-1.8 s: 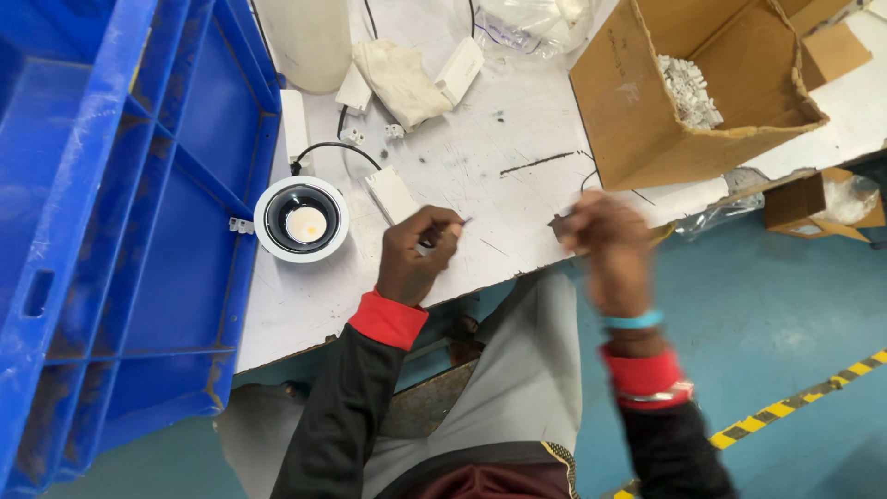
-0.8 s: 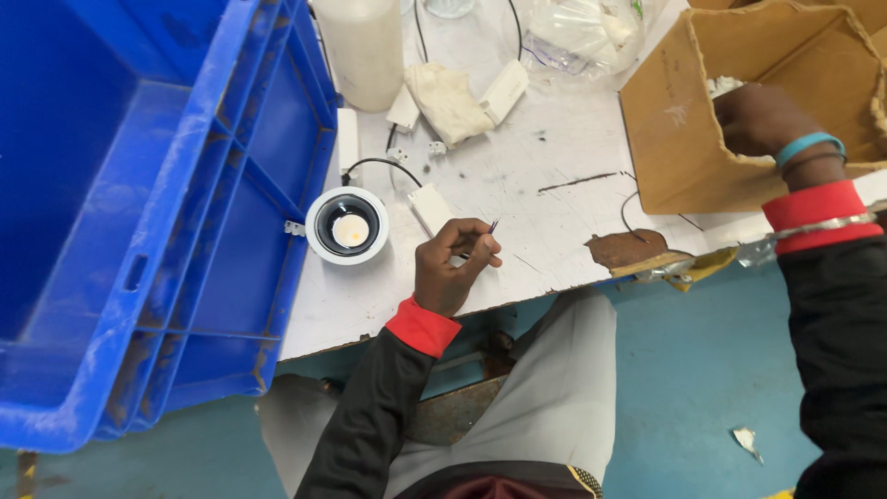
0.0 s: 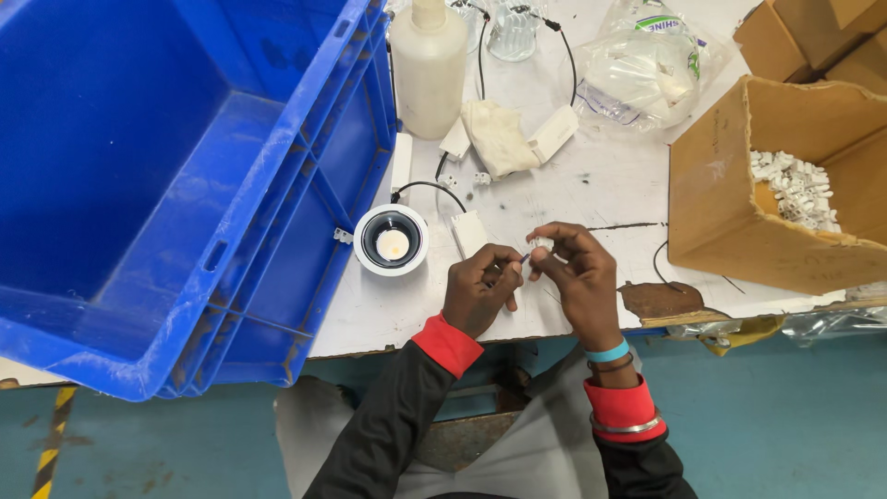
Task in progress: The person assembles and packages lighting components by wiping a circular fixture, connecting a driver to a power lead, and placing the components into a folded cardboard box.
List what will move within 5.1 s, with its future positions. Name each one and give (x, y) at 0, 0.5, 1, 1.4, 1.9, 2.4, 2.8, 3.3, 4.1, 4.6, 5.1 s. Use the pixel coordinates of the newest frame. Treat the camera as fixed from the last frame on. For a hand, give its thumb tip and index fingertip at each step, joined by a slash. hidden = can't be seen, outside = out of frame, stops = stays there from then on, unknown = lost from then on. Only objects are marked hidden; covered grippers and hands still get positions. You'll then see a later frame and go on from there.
round white downlight fixture: (391, 241) (391, 241) (391, 241) (391, 241) (391, 241) (391, 241) (391, 241) (391, 241) (391, 241) (450, 254) (466, 274)
white driver with black cable: (471, 233) (469, 229) (469, 236) (474, 236) (473, 238) (473, 240) (475, 239) (474, 239) (468, 228) (495, 228) (495, 228)
small white terminal connector: (541, 247) (537, 260) (552, 269) (552, 272) (544, 278) (546, 283) (547, 285) (547, 288) (553, 271) hidden hidden
off-white wiping cloth: (498, 137) (498, 137) (498, 137) (498, 137) (498, 137) (498, 137) (498, 137) (498, 137) (498, 137) (498, 137) (473, 136)
left hand: (520, 268)/(520, 264) (517, 265)/(516, 262) (524, 275)/(521, 274) (523, 275)/(518, 277) (528, 284)/(521, 287) (529, 288)/(527, 287) (529, 296)/(529, 292) (530, 292)/(528, 291) (479, 279)/(470, 251) (470, 286)/(442, 257) (489, 303)/(466, 251)
right hand: (536, 253)/(537, 233) (539, 268)/(540, 245) (550, 278)/(552, 256) (550, 281)/(553, 260) (540, 288)/(541, 266) (547, 283)/(543, 277) (543, 291)/(540, 282) (545, 291)/(542, 282) (555, 277)/(554, 262) (546, 266)/(532, 253) (472, 167)/(478, 139)

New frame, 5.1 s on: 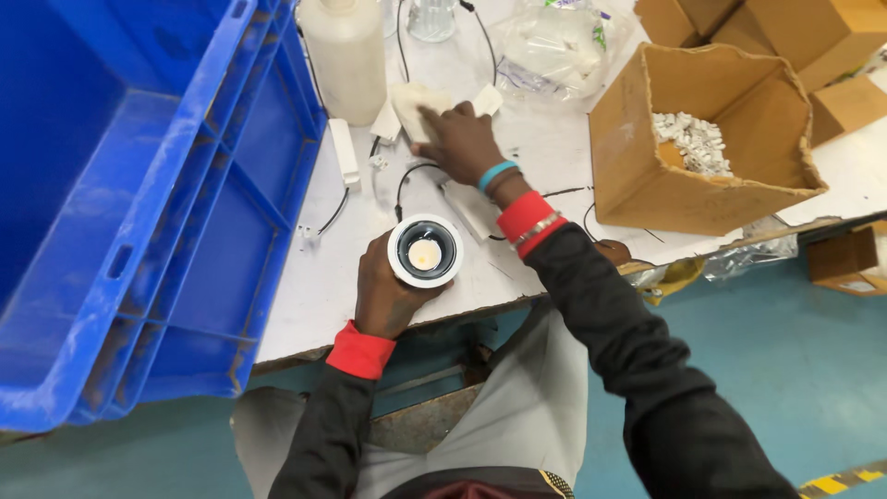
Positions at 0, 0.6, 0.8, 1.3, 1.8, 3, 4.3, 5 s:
round white downlight fixture: (425, 251) (413, 252) (425, 252) (423, 231) (430, 234) (426, 223) stops
off-white wiping cloth: (420, 111) (437, 216) (431, 251) (492, 158) stops
small clear plastic bag: hidden hidden hidden hidden (588, 20) (452, 325) (411, 296) (426, 311)
left hand: (451, 277)/(424, 228) (435, 266)/(415, 224) (434, 266)/(419, 227) (458, 264)/(406, 209) (458, 270)/(401, 202) (399, 291)/(391, 333) (419, 323)/(405, 335) (384, 337)/(357, 281)
right hand: (421, 143)/(424, 114) (396, 296)/(416, 236) (407, 296)/(413, 269) (520, 115)/(528, 110) (559, 45)/(562, 43) (525, 285)/(552, 254) (423, 350)/(427, 321) (452, 349)/(449, 328)

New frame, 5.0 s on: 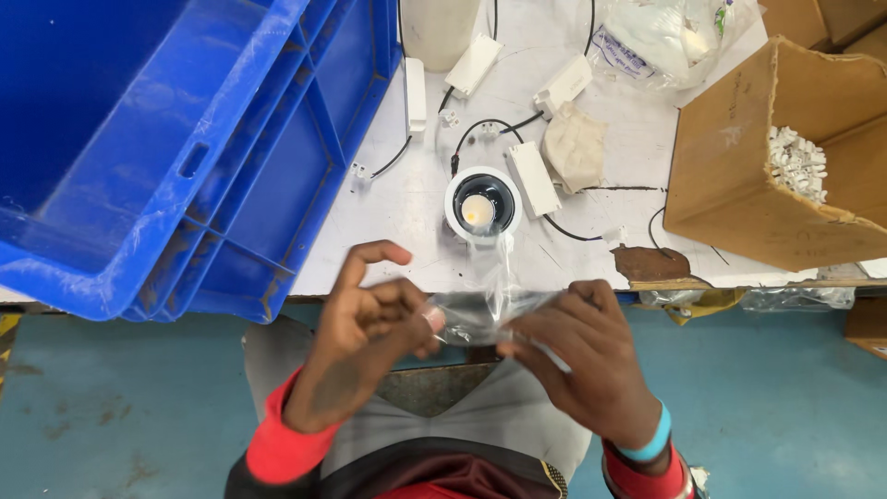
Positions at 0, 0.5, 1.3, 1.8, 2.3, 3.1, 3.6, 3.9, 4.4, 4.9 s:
round white downlight fixture: (482, 205) (482, 205) (482, 205) (482, 205) (482, 205) (502, 223) (498, 226) (478, 237) (495, 226) (563, 132)
white driver with black cable: (534, 179) (534, 179) (534, 179) (534, 179) (534, 179) (534, 179) (534, 179) (534, 179) (534, 179) (525, 199)
small clear plastic bag: (488, 302) (583, 416) (509, 320) (508, 200) (512, 205) (507, 218) (502, 220) (481, 230) (495, 216) (577, 132)
left hand: (442, 321)/(419, 255) (507, 384)/(500, 365) (461, 238)/(459, 238) (461, 164)/(457, 171) (476, 171)/(475, 170) (486, 181)/(489, 173) (469, 199)/(473, 179) (429, 224)/(427, 194) (468, 266)/(454, 184) (577, 52)/(558, 57)
right hand: (505, 347)/(510, 325) (627, 379)/(590, 369) (526, 259)/(524, 252) (540, 184)/(543, 167) (541, 208)/(535, 218) (525, 218)/(531, 204) (515, 205)/(513, 204) (511, 223)/(516, 204) (518, 254)/(545, 213) (613, 205)/(625, 199)

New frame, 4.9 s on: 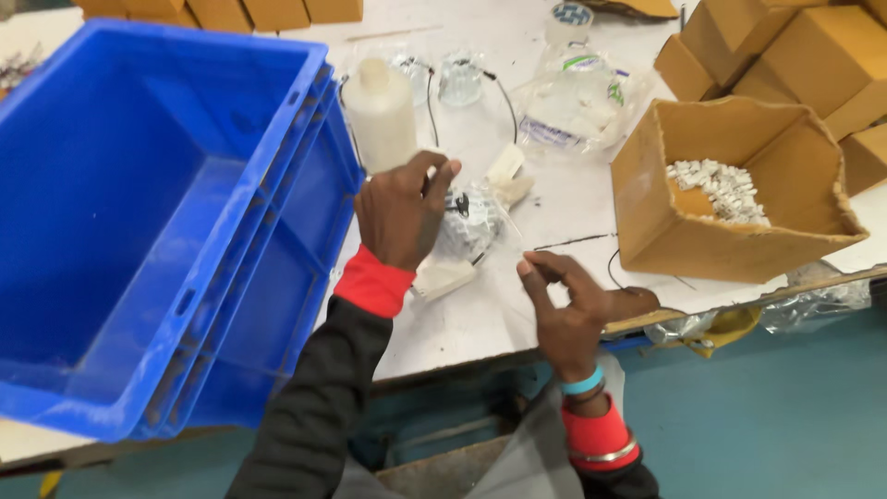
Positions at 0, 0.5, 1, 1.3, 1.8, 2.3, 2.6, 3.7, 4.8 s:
round white downlight fixture: (464, 219) (450, 103) stops
white driver with black cable: (443, 281) (444, 220) (470, 172) stops
small clear plastic bag: (468, 219) (453, 103) stops
blue plastic crate: (152, 229) (152, 229) (152, 229) (108, 203) (177, 297) (155, 331) (264, 345) outside (721, 380)
left hand: (452, 162)/(441, 167) (431, 68)/(435, 75) (331, 141)/(305, 105) (151, 354)/(96, 323) (165, 449)/(80, 422) (137, 453)/(59, 390) (340, 457)/(291, 361) (677, 249)/(676, 154) (791, 242)/(766, 201)
right hand: (525, 267)/(534, 259) (508, 267)/(513, 262) (488, 264)/(494, 257) (478, 269)/(482, 261) (373, 253)/(365, 221) (290, 422)/(331, 298) outside/(365, 379) outside (660, 444)/(651, 436)

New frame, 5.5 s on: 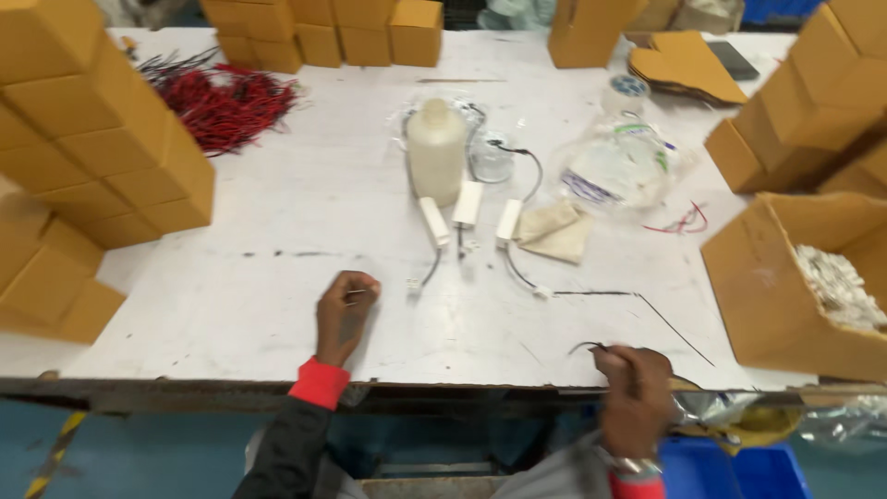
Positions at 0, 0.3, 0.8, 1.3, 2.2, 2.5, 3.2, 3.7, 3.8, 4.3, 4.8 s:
brown folding cardboard box: hidden hidden hidden hidden outside (320, 178) (321, 191) (355, 255) (371, 268) (347, 314) (387, 262)
stack of flat cardboard box blanks: (686, 67) (686, 67) (686, 67) (695, 35) outside (305, 164) (270, 177) stops
short curved black wire piece: (586, 345) (580, 301) (587, 293) stops
left hand: (371, 291)/(369, 286) (378, 288)/(377, 278) (452, 267)/(445, 235) (445, 266)/(440, 243) (434, 244)/(417, 218) (294, 266)/(319, 238) (222, 289)/(199, 284) (315, 356)/(316, 362) (335, 413)/(317, 424) (366, 307)/(254, 218) (341, 323)/(273, 204)
right hand: (618, 368)/(624, 358) (506, 307)/(526, 282) (617, 204)/(618, 197) (697, 79)/(701, 66) (645, 96)/(643, 78) (431, 262)/(413, 230) (407, 248)/(403, 231) (444, 279)/(445, 259) (463, 279)/(463, 267) (416, 389)/(414, 364) (457, 284)/(477, 254)

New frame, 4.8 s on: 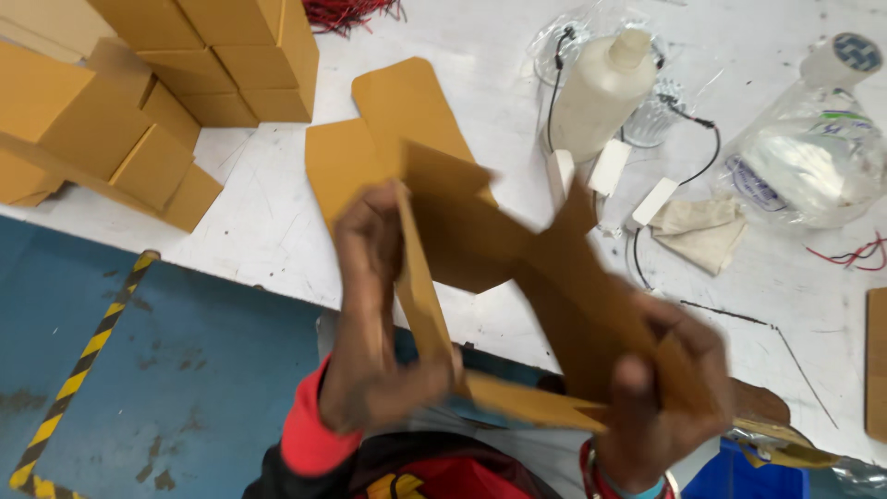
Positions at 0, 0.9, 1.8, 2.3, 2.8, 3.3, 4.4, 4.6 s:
brown folding cardboard box: (534, 305) (500, 319) (520, 379) (531, 353) (513, 312) (486, 311) (464, 254) (456, 262)
left hand: (465, 365)/(411, 201) (443, 308)/(435, 277) (487, 382)/(495, 373) (498, 359)/(513, 340) (501, 387)/(499, 319) (479, 375)/(473, 320) (361, 316)/(344, 260) (474, 370)/(351, 256)
right hand: (624, 364)/(634, 309) (563, 331)/(540, 296) (542, 397)/(524, 366) (581, 380)/(581, 332) (509, 388)/(536, 318) (493, 376)/(511, 314) (471, 343)/(471, 283) (490, 304)/(476, 287)

